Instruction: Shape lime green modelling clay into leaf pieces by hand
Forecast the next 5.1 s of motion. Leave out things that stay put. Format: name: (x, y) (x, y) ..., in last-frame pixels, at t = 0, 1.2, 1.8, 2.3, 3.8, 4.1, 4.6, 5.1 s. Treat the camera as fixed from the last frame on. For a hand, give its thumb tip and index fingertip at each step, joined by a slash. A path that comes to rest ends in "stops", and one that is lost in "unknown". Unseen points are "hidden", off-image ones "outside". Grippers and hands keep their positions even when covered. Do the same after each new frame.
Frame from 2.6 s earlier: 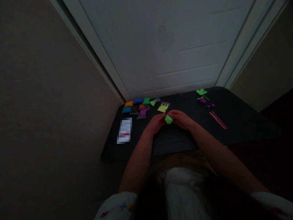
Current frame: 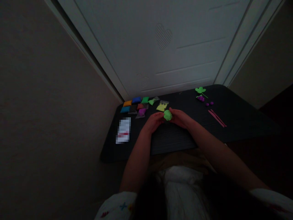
right hand: (170, 109)/(167, 112) (170, 111)/(166, 112) (169, 113)/(168, 114) (169, 114)/(168, 114) (170, 111)/(167, 114) (167, 115)/(167, 116) (173, 107)/(168, 110) (168, 114)/(166, 114)

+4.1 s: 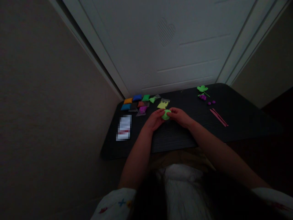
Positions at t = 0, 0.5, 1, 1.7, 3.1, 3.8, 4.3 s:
right hand: (168, 113)/(168, 114) (174, 105)/(169, 108) (169, 111)/(167, 112) stops

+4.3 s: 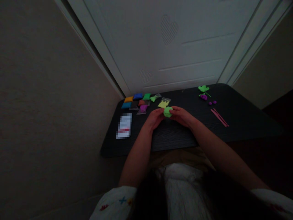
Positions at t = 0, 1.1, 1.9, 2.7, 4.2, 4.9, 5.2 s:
lime green clay piece: (168, 112) (166, 108) (167, 106) (165, 101) (164, 104) stops
left hand: (163, 110)/(166, 109) (166, 110)/(166, 107) (168, 109)/(168, 106) (164, 103)/(164, 100) (163, 108)/(162, 100) (164, 109)/(165, 102) (164, 109)/(165, 103)
right hand: (171, 111)/(169, 110) (169, 112)/(169, 106) (169, 108)/(168, 107) (168, 102)/(165, 100) (168, 105)/(166, 101) stops

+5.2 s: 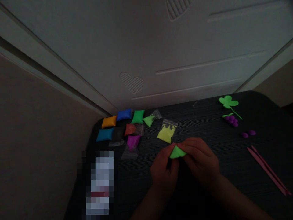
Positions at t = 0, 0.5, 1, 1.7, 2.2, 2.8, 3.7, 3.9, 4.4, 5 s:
lime green clay piece: (177, 152) (177, 150) (177, 149) (176, 150) (175, 148) (177, 150) (179, 148) (178, 147) (175, 146) (176, 149)
left hand: (173, 157)/(174, 146) (173, 155)/(174, 146) (173, 154)/(174, 145) (173, 154)/(175, 146) (173, 153)/(173, 145) (174, 154)/(175, 145) (173, 154)/(175, 143) (171, 153)/(173, 142) (170, 152)/(171, 141) (174, 152)/(171, 142)

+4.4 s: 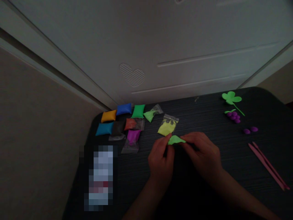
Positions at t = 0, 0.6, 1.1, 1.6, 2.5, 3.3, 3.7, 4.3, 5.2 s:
lime green clay piece: (176, 140) (176, 143) (177, 146) (178, 146) (172, 151) (169, 156) (169, 157) (171, 156) (171, 170)
left hand: (170, 146)/(171, 135) (174, 146)/(171, 136) (175, 145)/(175, 140) (174, 145)/(175, 139) (164, 138)/(177, 137) (168, 144)/(175, 143) (168, 142)/(178, 150) (172, 146)/(179, 153) (174, 160)/(176, 158)
right hand: (183, 144)/(180, 139) (184, 142)/(178, 135) (181, 144)/(178, 140) (183, 143)/(178, 139) (176, 149)/(177, 144) (173, 154)/(173, 139) (170, 155)/(169, 140) (172, 161)/(168, 146) (171, 170)/(170, 154)

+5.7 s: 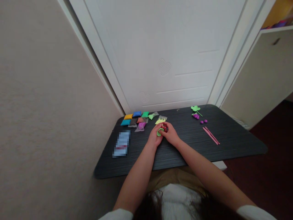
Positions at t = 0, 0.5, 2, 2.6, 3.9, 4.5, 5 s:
right hand: (160, 131)/(162, 123) (160, 131)/(162, 124) (159, 131)/(160, 127) (159, 133)/(159, 128) (162, 131)/(163, 127) (160, 132)/(162, 125) (160, 132)/(161, 127)

